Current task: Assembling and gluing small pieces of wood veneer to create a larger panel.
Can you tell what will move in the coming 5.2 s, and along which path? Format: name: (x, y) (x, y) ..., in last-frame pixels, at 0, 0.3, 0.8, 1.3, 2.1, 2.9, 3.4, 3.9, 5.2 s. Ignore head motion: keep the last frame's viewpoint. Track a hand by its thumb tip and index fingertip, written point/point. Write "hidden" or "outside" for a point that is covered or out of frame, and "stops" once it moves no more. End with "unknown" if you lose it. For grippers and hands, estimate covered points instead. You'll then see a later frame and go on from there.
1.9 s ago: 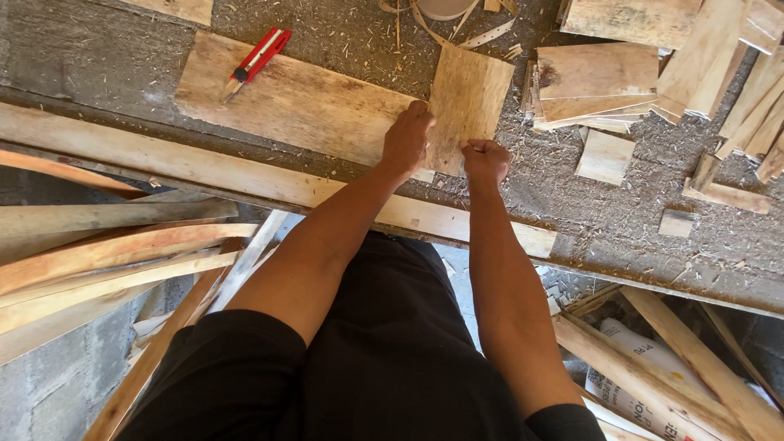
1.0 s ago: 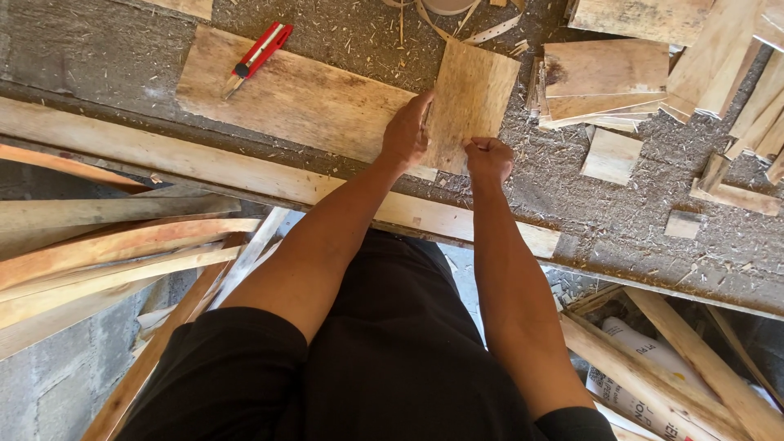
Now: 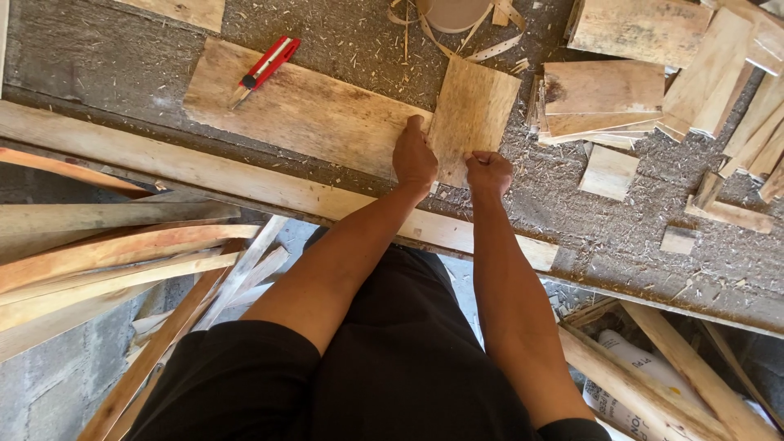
red utility knife: (267, 67) (267, 67) (267, 67) (267, 67) (261, 72) (299, 52) (542, 157) (487, 114) (484, 102)
short rectangular veneer piece: (473, 120) (473, 120) (473, 121) (473, 116) (463, 113) (480, 119) (478, 119) (474, 104) (473, 100)
left hand: (421, 147)/(422, 122) (422, 148)/(422, 123) (430, 149)/(437, 136) (444, 150)/(443, 116) (444, 158)/(444, 132) (456, 158)/(463, 130) (451, 160)/(467, 124) (451, 157)/(474, 111) (452, 145)/(479, 102)
right hand: (468, 156)/(476, 157) (468, 155)/(476, 157) (467, 157)/(475, 158) (466, 156)/(474, 159) (287, 81)/(259, 56) (317, 58)/(308, 37) (536, 165)/(540, 156) (485, 128)/(496, 105) (476, 123)/(489, 101)

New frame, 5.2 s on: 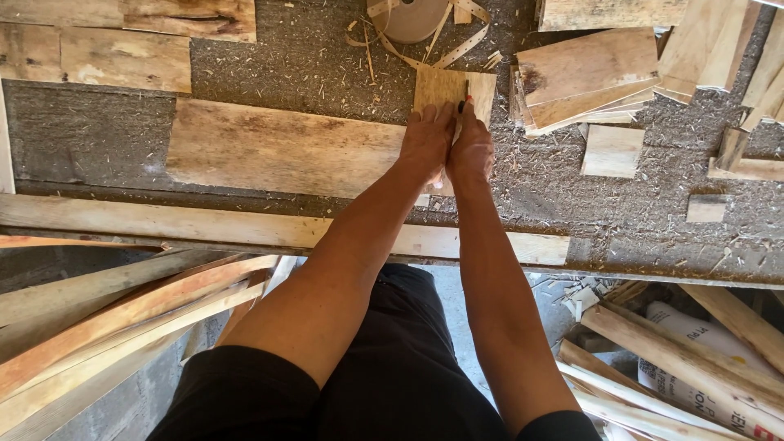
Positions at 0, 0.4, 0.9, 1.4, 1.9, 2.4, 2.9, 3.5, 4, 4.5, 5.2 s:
red utility knife: (464, 105) (467, 111) (465, 124) (464, 142) (462, 170) (461, 192) (459, 208) (477, 145) (470, 93) (470, 90) (466, 114)
short rectangular veneer piece: (450, 108) (453, 108) (454, 115) (456, 122) (458, 125) (457, 127) (456, 125) (454, 119) (450, 106) (451, 107) (453, 114)
left hand: (437, 159)/(456, 109) (438, 166)/(455, 114) (441, 164)/(453, 113) (441, 164)/(457, 111) (439, 161)/(456, 111) (437, 162)/(458, 109) (435, 171)/(457, 107) (439, 136)/(453, 114) (432, 137)/(456, 106) (434, 158)/(455, 109) (439, 161)/(454, 108)
right hand: (459, 129)/(469, 104) (461, 137)/(467, 112) (458, 159)/(472, 123) (460, 183)/(470, 143) (461, 211)/(466, 171) (460, 232)/(467, 193) (456, 251)/(466, 207) (483, 168)/(483, 132) (465, 111)/(478, 86) (467, 114)/(474, 91) (462, 152)/(471, 114)

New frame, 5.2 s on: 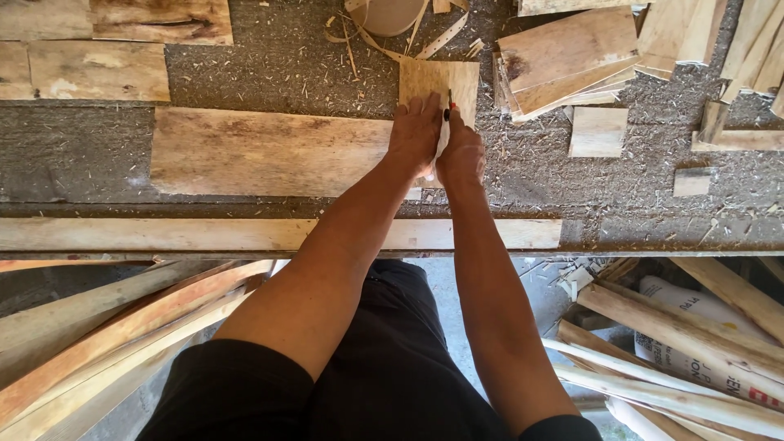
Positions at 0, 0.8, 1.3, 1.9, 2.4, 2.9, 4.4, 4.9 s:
red utility knife: (450, 111) (451, 169) (456, 191) (457, 205) (461, 225) (458, 106) (447, 140) (446, 194)
left hand: (426, 161)/(437, 106) (421, 178)/(438, 107) (422, 168)/(441, 104) (427, 187)/(437, 107) (426, 182)/(437, 108) (423, 171)/(437, 111) stops
right hand: (448, 149)/(454, 111) (450, 202)/(450, 164) (453, 223)/(451, 187) (452, 241)/(455, 202) (463, 255)/(459, 221) (462, 131)/(461, 95) (455, 172)/(452, 138) (452, 225)/(448, 190)

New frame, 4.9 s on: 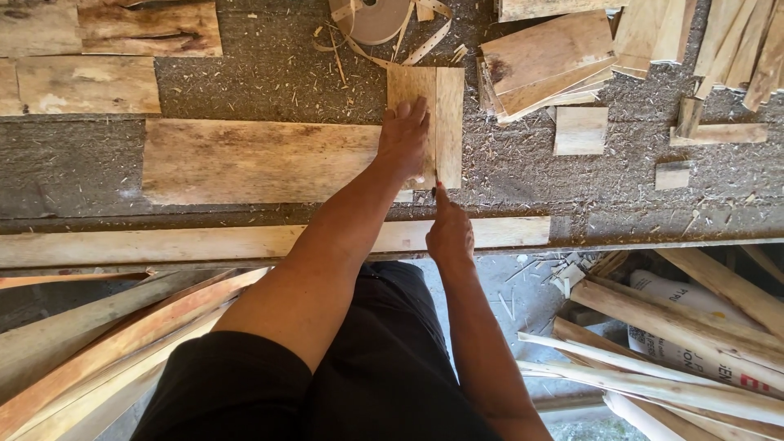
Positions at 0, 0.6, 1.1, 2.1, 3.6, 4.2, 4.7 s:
red utility knife: (436, 189) (494, 197) (522, 239) stops
short rectangular veneer piece: (419, 125) (417, 127) (421, 146) (419, 163) (490, 184) stops
veneer piece with dark knot: (546, 51) (546, 51) (546, 51) (546, 51) (546, 51) (559, 64) (560, 68)
left hand: (410, 173)/(423, 106) (413, 172)/(426, 109) (420, 190)/(400, 162) (400, 202)/(404, 197) (368, 240)/(361, 227) (374, 244)/(365, 227) (376, 244)/(365, 227)
right hand: (443, 222)/(438, 188) (497, 210)/(501, 205) (487, 194)/(494, 184) (441, 206)/(446, 198) (532, 113)/(493, 75) (533, 109)/(491, 75) (540, 116)/(488, 68)

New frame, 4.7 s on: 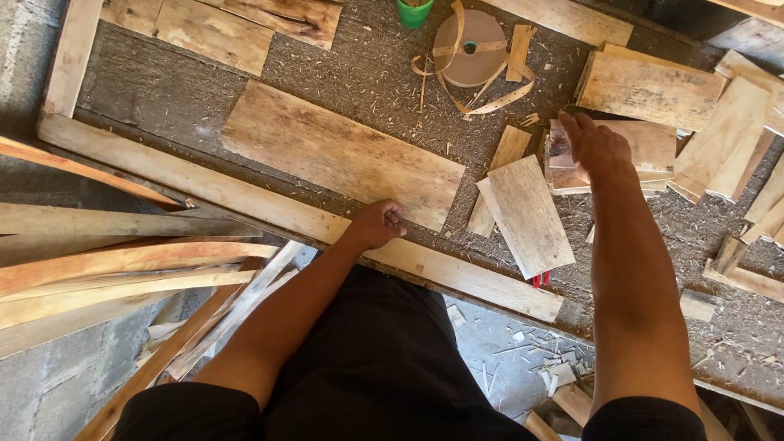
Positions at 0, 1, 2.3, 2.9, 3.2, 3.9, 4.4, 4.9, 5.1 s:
veneer piece with dark knot: (615, 147) (616, 154) (512, 216) (421, 175) (373, 136) (190, 106) (193, 93) (178, 95) (180, 97)
long wide veneer sheet: (344, 154) (344, 154) (344, 154) (344, 154) (344, 154) (364, 164) (352, 157) (333, 153) (319, 145)
left hand: (405, 234)/(400, 217) (406, 234)/(400, 216) (457, 198)/(463, 173) (354, 150)/(351, 124) (305, 141)/(293, 131) (176, 116)/(172, 120) (181, 103)/(179, 109) (145, 105)/(147, 110) (129, 93)/(110, 82)
right hand: (594, 167)/(561, 112) (568, 139)/(571, 140) (493, 161)/(495, 168) (470, 186)/(469, 186) (415, 161)/(410, 161) (351, 206)/(351, 133) (360, 204)/(356, 132) (347, 192)/(347, 123) (308, 157)/(304, 120)

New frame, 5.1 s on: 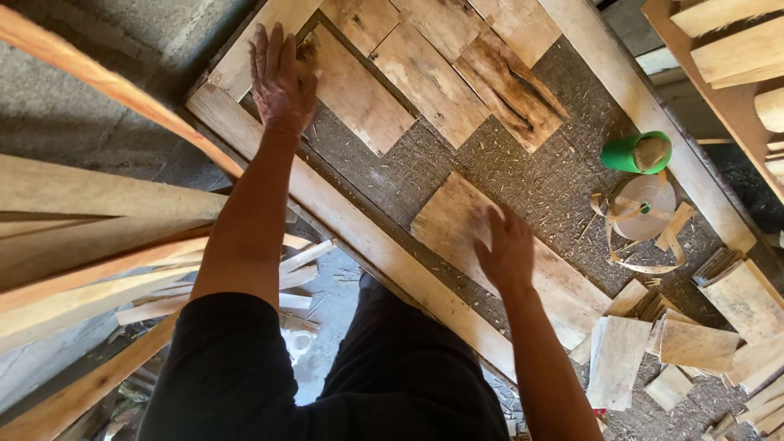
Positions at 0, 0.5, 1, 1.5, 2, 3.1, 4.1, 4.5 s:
left hand: (303, 58)/(286, 32) (316, 68)/(283, 34) (319, 66)/(287, 31) (320, 65)/(290, 34) (330, 72)/(289, 34) stops
right hand: (473, 244)/(491, 208) (404, 150)/(405, 144) (395, 131)/(395, 135) (396, 124)/(394, 130) (398, 125)/(398, 130) stops

